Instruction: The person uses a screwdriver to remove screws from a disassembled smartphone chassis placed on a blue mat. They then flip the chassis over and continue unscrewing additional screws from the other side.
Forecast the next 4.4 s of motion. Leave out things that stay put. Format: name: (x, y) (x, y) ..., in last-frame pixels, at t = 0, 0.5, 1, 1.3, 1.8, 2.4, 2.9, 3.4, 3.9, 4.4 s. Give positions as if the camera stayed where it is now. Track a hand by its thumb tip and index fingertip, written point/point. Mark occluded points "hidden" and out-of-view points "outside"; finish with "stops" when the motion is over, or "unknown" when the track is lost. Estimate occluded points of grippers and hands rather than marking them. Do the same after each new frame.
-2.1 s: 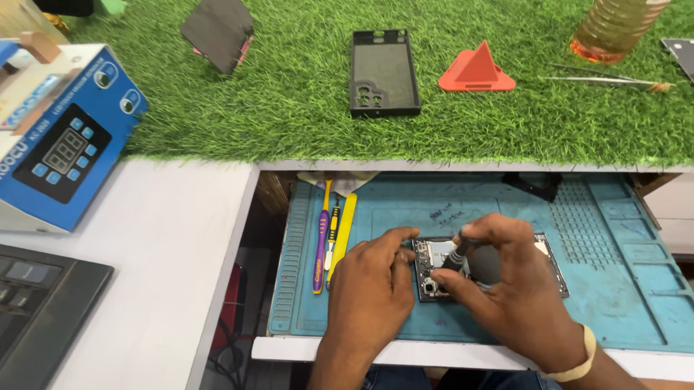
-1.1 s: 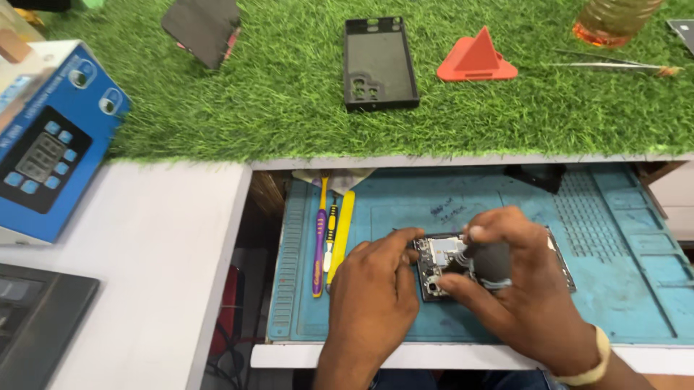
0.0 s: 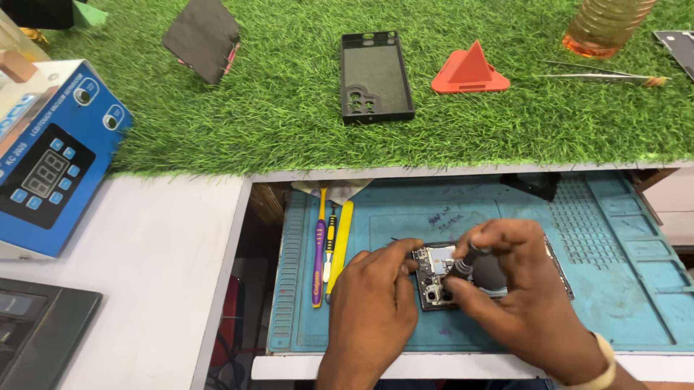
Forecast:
disassembled smartphone chassis: (493, 274) (490, 274) (494, 276) (491, 273) (498, 275) (506, 278) (514, 278) (506, 231) (492, 225) (492, 220)
black precision screwdriver with silver cap: (461, 268) (463, 277) (466, 268) (576, 248) (554, 264) (525, 240) (536, 238) (556, 234) (535, 234) (534, 224)
left hand: (402, 273)/(418, 244) (401, 275)/(417, 244) (410, 271)/(420, 247) (427, 286)/(431, 265) (452, 316)/(440, 232) (451, 327)/(444, 221) (457, 323)/(478, 229) (386, 282)/(370, 192) (382, 278)/(374, 197) (380, 277)/(374, 201)
right hand: (459, 283)/(483, 236) (462, 299)/(479, 255) (461, 290)/(492, 242) (564, 263)/(616, 223) (531, 289)/(522, 229) (529, 312)/(505, 236) (529, 293)/(533, 270) (537, 251)/(553, 233) (527, 243)/(535, 228) (529, 236)/(540, 219)

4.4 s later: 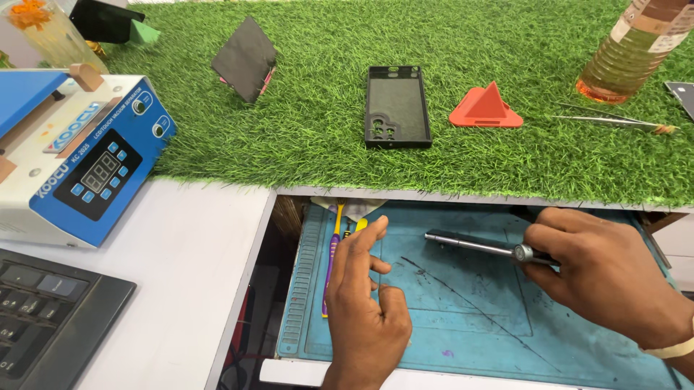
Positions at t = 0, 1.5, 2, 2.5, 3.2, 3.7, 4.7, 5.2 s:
disassembled smartphone chassis: (493, 248) (520, 268) (529, 306) (555, 283) (570, 290) (576, 295) (529, 317) (519, 310)
black precision screwdriver with silver cap: (534, 256) (593, 258) (581, 274) (605, 261) (622, 272) (628, 277) (546, 271) (566, 242)
left hand: (381, 292)/(381, 221) (390, 281)/(389, 238) (415, 307)/(414, 271) (412, 271)/(416, 259) (488, 290)/(456, 227) (496, 320)/(465, 255) (481, 351)/(466, 251) (467, 349)/(448, 266)
right hand: (528, 267)/(540, 252) (541, 283)/(556, 271) (554, 296)/(555, 293) (571, 279)/(569, 277) (586, 287)/(586, 286) (592, 290)/(592, 294) (524, 288)/(529, 300) (552, 257)/(546, 247)

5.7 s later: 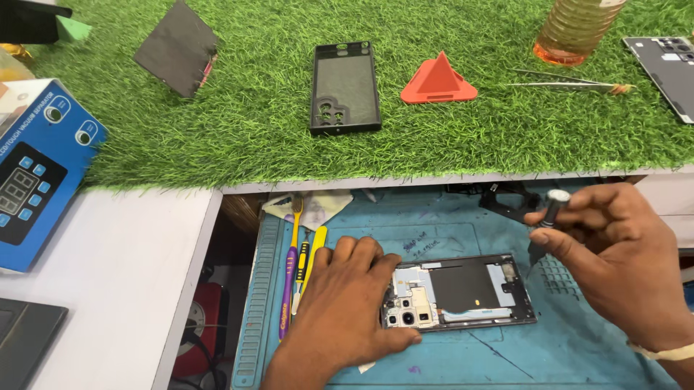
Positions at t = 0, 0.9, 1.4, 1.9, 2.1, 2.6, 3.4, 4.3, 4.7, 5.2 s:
black precision screwdriver with silver cap: (545, 225) (538, 236) (540, 240) (545, 240) (546, 240) (536, 237) (530, 235) (527, 225) (516, 233) (519, 237)
left hand: (413, 345)/(393, 263) (473, 329)/(464, 266) (479, 332)/(475, 254) (483, 336)/(477, 259) (483, 336)/(478, 258) (479, 335)/(475, 257) (523, 244)/(526, 234) (489, 345)/(463, 258) (486, 341)/(462, 260) (488, 343)/(465, 263)
right hand: (540, 233)/(573, 207) (520, 248)/(575, 216) (518, 253)/(565, 218) (522, 251)/(570, 221) (523, 252)/(568, 221) (510, 251)/(553, 218) (549, 226)/(553, 214) (506, 249)/(547, 196) (499, 259)/(536, 211) (517, 257)/(536, 216)

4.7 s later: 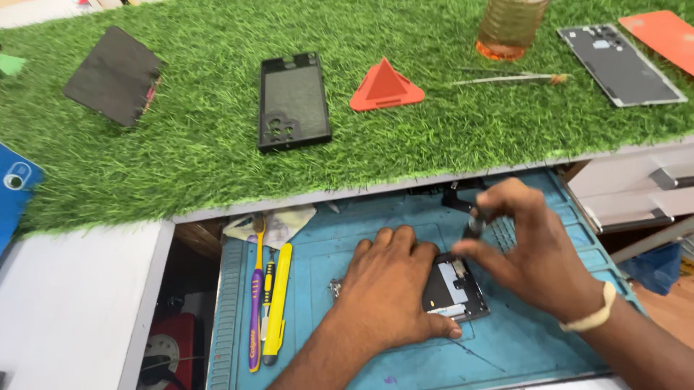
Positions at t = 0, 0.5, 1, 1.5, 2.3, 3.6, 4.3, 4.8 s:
disassembled smartphone chassis: (418, 294) (420, 295) (421, 296) (423, 294) (422, 297) (424, 299) (426, 308) (433, 328)
black precision screwdriver with silver cap: (473, 227) (474, 233) (482, 236) (483, 221) (478, 236) (488, 230) (481, 227) (493, 249)
left hand: (455, 340)/(426, 261) (457, 342)/(429, 263) (456, 344)/(428, 264) (459, 345)/(430, 264) (461, 341)/(432, 265) (460, 346)/(445, 258) (462, 354)/(444, 264) (470, 379)/(451, 286)
right hand: (461, 255)/(489, 204) (476, 252)/(488, 210) (479, 252)/(493, 210) (471, 241)/(501, 190) (468, 256)/(485, 207) (478, 250)/(500, 206) (474, 237)/(476, 194) (478, 267)/(502, 216)

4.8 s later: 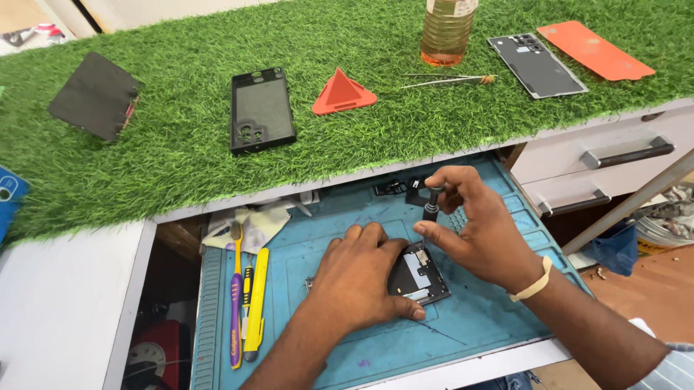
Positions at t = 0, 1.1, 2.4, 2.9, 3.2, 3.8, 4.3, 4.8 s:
black precision screwdriver with silver cap: (430, 210) (433, 211) (427, 223) (419, 225) (414, 229) (412, 220) (416, 217) (417, 216)
left hand: (420, 323)/(404, 250) (421, 327)/(402, 252) (421, 324)/(399, 255) (420, 324)/(397, 257) (419, 326)/(398, 259) (420, 327)/(401, 256) (420, 328)/(399, 259) (337, 285)/(313, 246)
right hand: (421, 228)/(434, 181) (427, 230)/(440, 182) (427, 239)/(440, 198) (419, 246)/(425, 198) (415, 245)/(414, 204) (408, 235)/(412, 194) (409, 231)/(421, 185) (410, 231)/(419, 183)

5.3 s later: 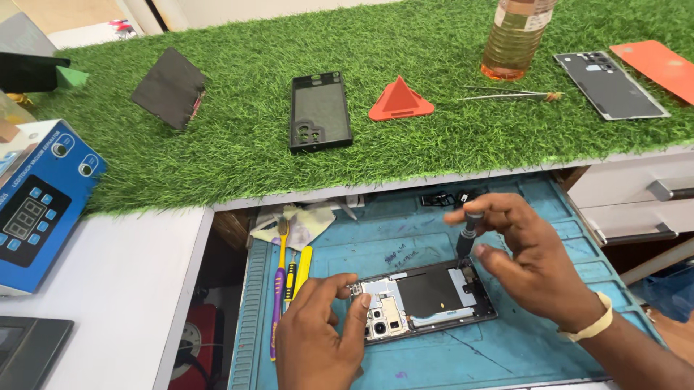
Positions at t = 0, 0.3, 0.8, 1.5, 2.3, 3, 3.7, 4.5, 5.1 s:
disassembled smartphone chassis: (423, 300) (422, 296) (424, 292) (423, 281) (420, 280) (416, 277) stops
black precision screwdriver with silver cap: (466, 236) (465, 238) (461, 225) (465, 217) (463, 214) (491, 227) (490, 228) (483, 231) (477, 234)
left hand: (368, 297)/(352, 272) (370, 305)/(356, 273) (388, 311)/(367, 265) (397, 287)/(377, 246) (367, 273)/(374, 264) (374, 278)/(380, 270) stops
right hand: (466, 249)/(470, 208) (465, 252)/(465, 213) (454, 244)/(466, 195) (460, 230)/(472, 189) (458, 233)/(473, 182) (488, 246)/(507, 197) (475, 244)/(507, 198) (482, 246)/(498, 204) (478, 248)/(482, 205)

